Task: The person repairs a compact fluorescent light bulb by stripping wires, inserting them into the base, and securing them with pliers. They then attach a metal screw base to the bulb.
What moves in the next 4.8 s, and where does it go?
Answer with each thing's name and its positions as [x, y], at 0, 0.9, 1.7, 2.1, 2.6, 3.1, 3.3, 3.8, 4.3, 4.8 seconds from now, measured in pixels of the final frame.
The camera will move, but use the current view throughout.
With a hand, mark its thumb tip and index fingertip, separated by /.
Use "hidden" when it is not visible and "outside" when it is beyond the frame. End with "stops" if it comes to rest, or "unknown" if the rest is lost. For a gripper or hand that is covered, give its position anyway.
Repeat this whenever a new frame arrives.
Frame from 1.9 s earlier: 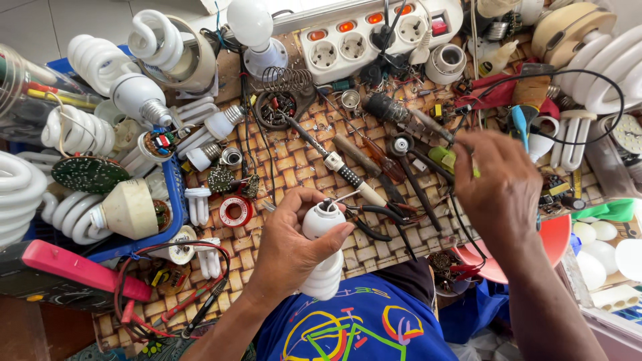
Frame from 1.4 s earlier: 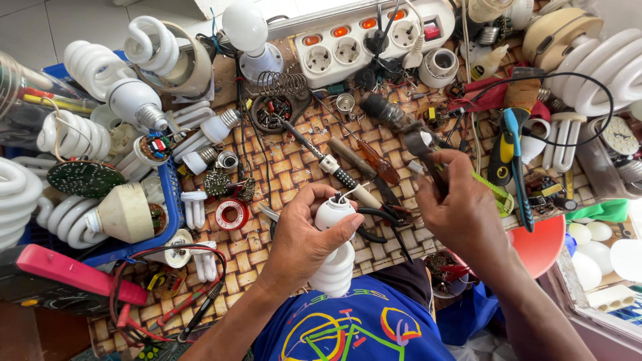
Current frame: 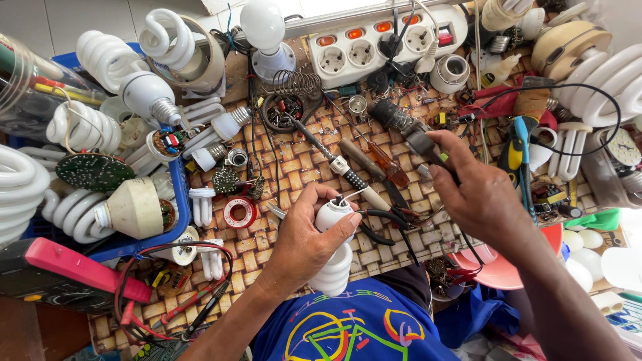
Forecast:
white spiral fluorescent bulb: [333, 249] [337, 248] [383, 217] [396, 217] [352, 235] [342, 255] [334, 266] [330, 258] [340, 236] [331, 253]
metal screw base: hidden hidden hidden hidden [366, 184] [364, 204] [390, 190] [366, 173] [370, 179] [403, 166]
round-headed metal crimping pliers: [441, 162] [415, 172] [431, 172] [434, 176] [408, 156] [409, 162] stops
left hand: [358, 217]/[341, 202] [361, 215]/[342, 198] [395, 173]/[378, 166] [408, 174]/[386, 167] [355, 197]/[338, 189] [353, 223]/[333, 208] [351, 236]/[327, 224] [340, 215]/[321, 204] [363, 208]/[332, 193] [366, 259]/[325, 216]
right hand: [435, 172]/[431, 138] [417, 182]/[404, 156] [426, 181]/[423, 149] [431, 190]/[430, 150] [412, 173]/[409, 140] [363, 218]/[356, 198] [392, 200]/[385, 178] [371, 182]/[360, 157] [372, 189]/[369, 165] [407, 165]/[386, 155]

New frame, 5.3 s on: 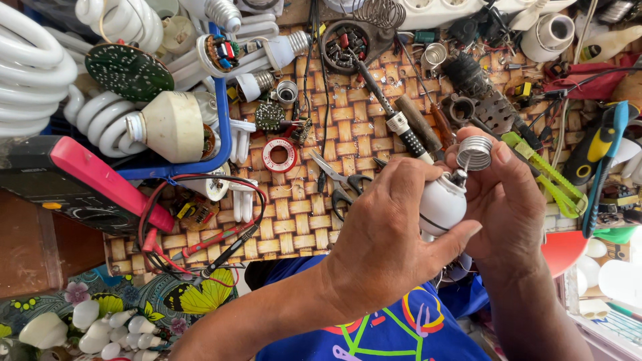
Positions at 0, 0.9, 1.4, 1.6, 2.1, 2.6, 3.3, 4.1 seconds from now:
white spiral fluorescent bulb: [436, 211] [411, 198] [400, 205] [395, 203] [385, 204] [384, 200] [388, 194] [385, 186]
metal screw base: [473, 153] [441, 162] [428, 176] [428, 178] [427, 184] [428, 184] [436, 181] [435, 178]
left hand: [474, 227]/[443, 173] [443, 214]/[419, 164] [432, 215]/[407, 174] [425, 206]/[404, 176] [417, 206]/[401, 178] [415, 209]/[398, 179] [425, 202]/[409, 162] [414, 199]/[404, 175]
right hand: [499, 152]/[464, 134] [450, 172]/[445, 146] [434, 189]/[427, 162] [434, 193]/[430, 164] [433, 202]/[432, 168] [433, 198]/[434, 167] [439, 195]/[439, 164] [440, 189]/[438, 163]

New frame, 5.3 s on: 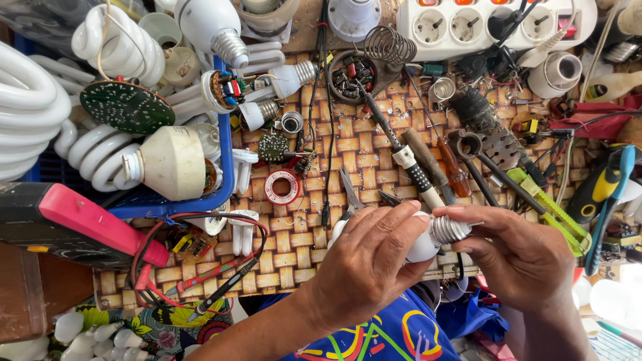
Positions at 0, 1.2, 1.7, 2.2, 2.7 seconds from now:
white spiral fluorescent bulb: [406, 239] [388, 280] [378, 319] [373, 302] [380, 304]
metal screw base: [449, 230] [409, 231] [392, 275] [383, 248] [386, 246]
left hand: [434, 251]/[425, 219] [416, 285]/[405, 219] [399, 323]/[403, 255] [398, 298]/[384, 227] [402, 292]/[384, 225]
right hand: [458, 241]/[455, 213] [421, 234]/[414, 221] [397, 280]/[397, 269] [514, 190]/[512, 176] [484, 194]/[494, 180]

